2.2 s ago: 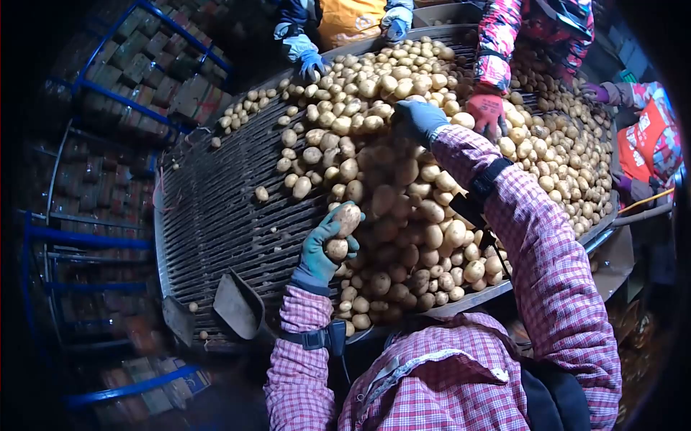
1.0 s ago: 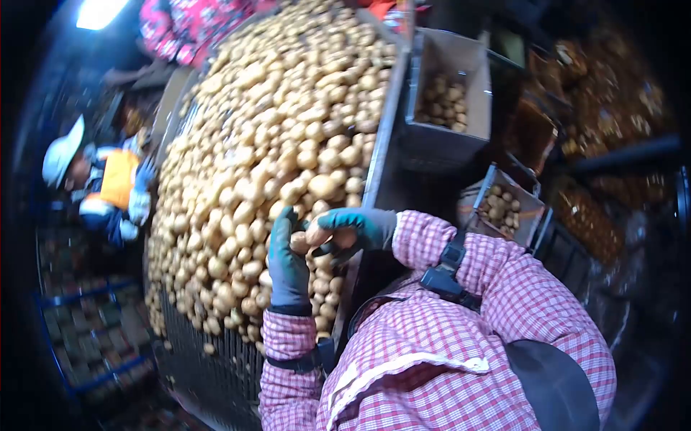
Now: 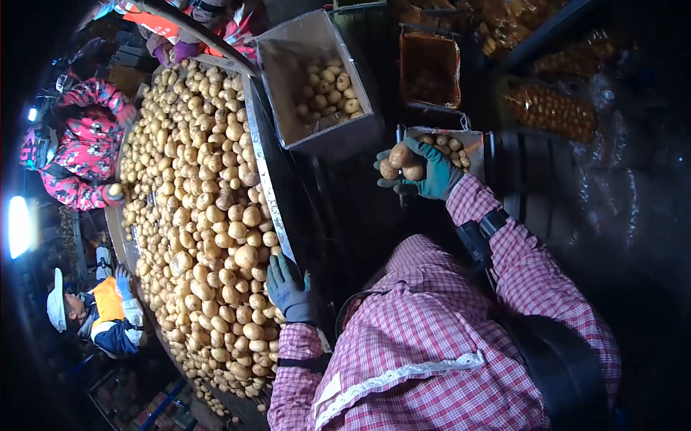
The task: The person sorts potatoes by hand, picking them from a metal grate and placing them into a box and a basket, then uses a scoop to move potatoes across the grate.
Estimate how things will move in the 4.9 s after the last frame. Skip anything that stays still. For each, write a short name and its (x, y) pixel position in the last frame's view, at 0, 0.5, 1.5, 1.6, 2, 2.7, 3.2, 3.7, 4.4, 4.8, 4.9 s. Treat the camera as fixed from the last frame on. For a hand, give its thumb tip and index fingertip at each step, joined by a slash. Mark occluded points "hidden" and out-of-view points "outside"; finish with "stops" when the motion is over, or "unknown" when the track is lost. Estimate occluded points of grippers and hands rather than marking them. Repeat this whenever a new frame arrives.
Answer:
handful of brown potatoes: (402, 162) (444, 156) hidden hidden hidden hidden hidden hidden hidden hidden hidden
left hand: (308, 273)/(279, 254) (311, 273)/(277, 254) (306, 274)/(272, 255) (305, 275)/(273, 257) (305, 275)/(276, 259) (304, 270)/(277, 253) (303, 270)/(278, 254) (303, 270)/(278, 254) (304, 271)/(275, 257) (304, 276)/(271, 264) (300, 284)/(272, 271)
right hand: (411, 140)/(387, 158) (457, 136)/(440, 142) (420, 145)/(410, 152) (416, 153)/(405, 160) (420, 182)/(407, 186) (430, 173)/(417, 179) (423, 171)/(408, 178) (420, 170)/(405, 176) (413, 192)/(398, 197) (310, 247)/(310, 246) (283, 263)/(284, 259)

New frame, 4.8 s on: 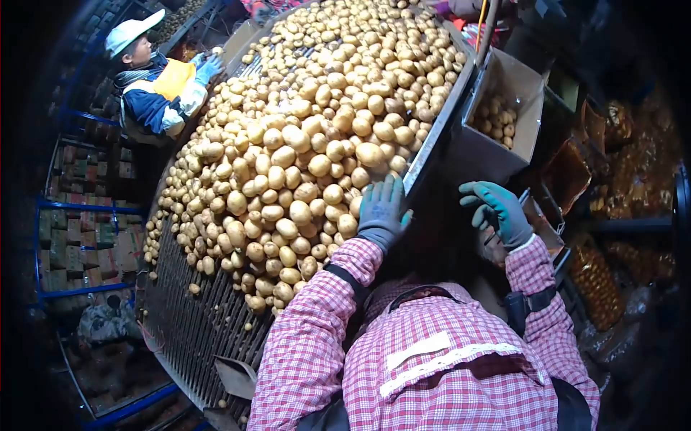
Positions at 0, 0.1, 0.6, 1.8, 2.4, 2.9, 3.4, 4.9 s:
pair of pale potatoes: hidden hidden hidden (410, 138) (530, 177) (576, 188) hidden hidden
left hand: (410, 212)/(399, 177) (407, 213)/(398, 181) (289, 191)/(284, 179) (391, 133)/(386, 117) (331, 135)/(330, 122) (335, 137)/(331, 125) (319, 145)/(314, 134) (307, 102)/(303, 87)
right hand: (482, 186)/(467, 189) (454, 175)/(443, 177) (355, 163)/(359, 138) (396, 120)/(384, 135) (538, 160)/(519, 166) (585, 172)/(577, 173) (397, 80)/(397, 78) (365, 41)/(350, 53)

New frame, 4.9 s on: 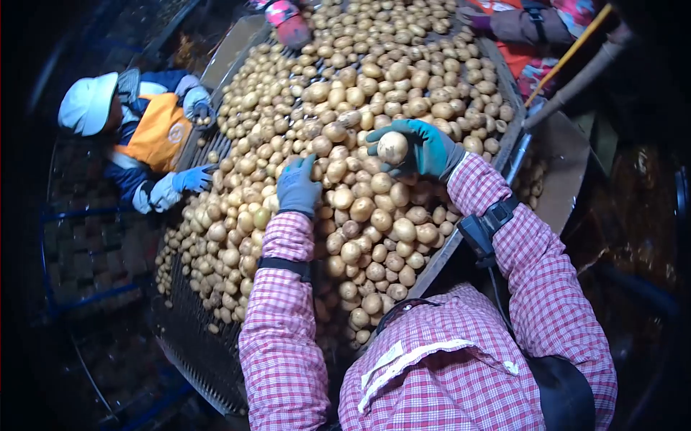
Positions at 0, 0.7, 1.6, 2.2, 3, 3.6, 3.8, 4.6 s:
round pale potato: (392, 148) (405, 246) hidden hidden hidden hidden hidden hidden
pair of yellow potatoes: hidden hidden hidden hidden (385, 256) (522, 272) (611, 246) hidden
left hand: (317, 180)/(311, 156) (402, 246)/(399, 227) (369, 285)/(372, 269) (258, 275)/(252, 262) (312, 235)/(310, 207) (416, 253)/(419, 236) (409, 256)/(413, 241) (335, 211)/(321, 195)
right hand: (396, 122)/(374, 137) (397, 265)/(393, 243) (510, 207)/(506, 190) (284, 248)/(276, 231) (364, 257)/(351, 243) (533, 258)/(511, 254) (620, 236)/(607, 231) (399, 226)/(389, 222)

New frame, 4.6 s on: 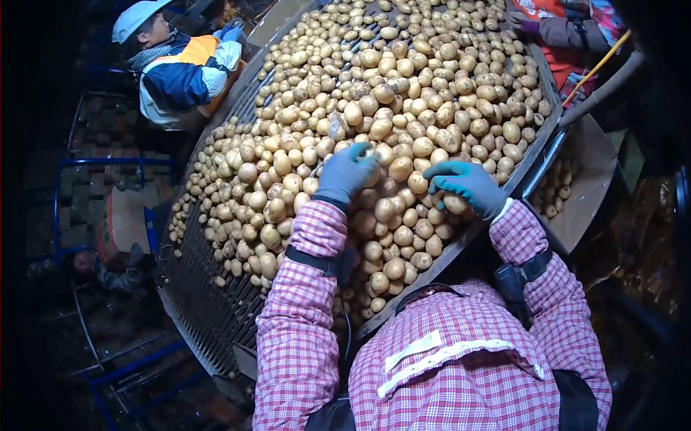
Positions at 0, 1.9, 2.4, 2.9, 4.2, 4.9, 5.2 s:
handful of tan potatoes: (456, 201) (605, 270) hidden hidden hidden hidden hidden
oval pale potato: hidden hidden hidden (332, 201) (466, 205) (449, 228) (436, 234)
left hand: (377, 162)/(363, 147) (607, 257)/(606, 265) (434, 251)/(444, 252) (307, 277)/(314, 266) (286, 189)/(275, 181) (299, 178)/(297, 169) (321, 182)/(325, 175)
right hand: (440, 181)/(430, 178) (619, 269)/(608, 259) (515, 192)/(503, 186) (331, 210)/(328, 191) (455, 176)/(439, 178) (432, 205)/(416, 207) (422, 229)/(407, 217)

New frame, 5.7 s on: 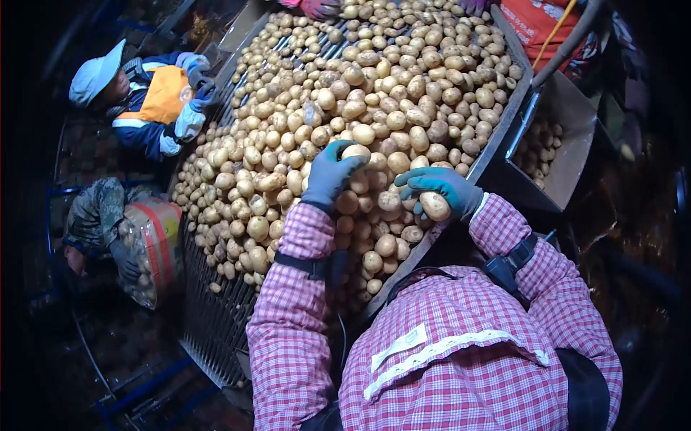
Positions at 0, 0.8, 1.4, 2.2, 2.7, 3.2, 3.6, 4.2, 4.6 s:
oval pale potato: (434, 206) (493, 233) (536, 263) (548, 257) (543, 259) (626, 215) (520, 211) (409, 219) (403, 216)
yellow potato: (355, 155) (484, 194) (542, 237) (556, 234) (550, 237) hidden hidden hidden hidden
left hand: (360, 158)/(356, 147) (470, 190)/(474, 178) (433, 177)/(436, 165) (370, 179)/(366, 159) (371, 179)/(366, 158) (372, 179)/(367, 158) (346, 175)/(341, 162) (308, 241)/(302, 229) (309, 244)/(304, 232)
right hand: (418, 203)/(405, 195) (485, 204)/(476, 191) (546, 240)/(535, 235) (558, 236)/(548, 234) (554, 237)/(543, 236) (637, 201)/(631, 194) (518, 184)/(502, 182) (389, 209)/(376, 206) (353, 213)/(336, 195)

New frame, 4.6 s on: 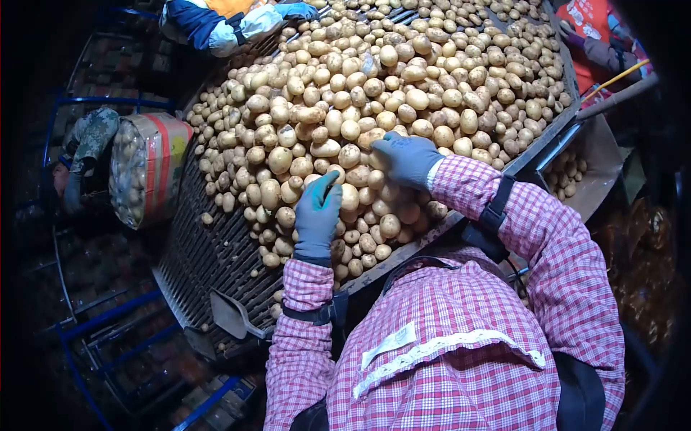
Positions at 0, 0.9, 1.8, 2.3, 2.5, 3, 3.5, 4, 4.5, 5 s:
oval pale potato: (444, 185) (432, 174) (631, 265) (572, 238) (537, 193) (475, 209) (604, 250) hidden hidden hidden
round tan potato: hidden (401, 146) (649, 245) hidden hidden hidden hidden hidden hidden hidden
left hand: (338, 187)/(335, 174) (352, 165)/(352, 152) (469, 139)/(471, 126) (448, 156)/(448, 145) (475, 182)/(477, 167) (466, 213)/(464, 193) (452, 207)/(454, 197) (414, 177)/(413, 165) (376, 171)/(373, 160) (384, 151)/(385, 122)
right hand: (392, 169)/(378, 147) (411, 151)/(397, 147) (645, 262)/(642, 251) (588, 221)/(574, 210) (552, 177)/(534, 167) (480, 199)/(466, 188) (611, 243)/(612, 236) (475, 131)/(469, 124) (438, 131)/(433, 121) (481, 109)/(463, 113)

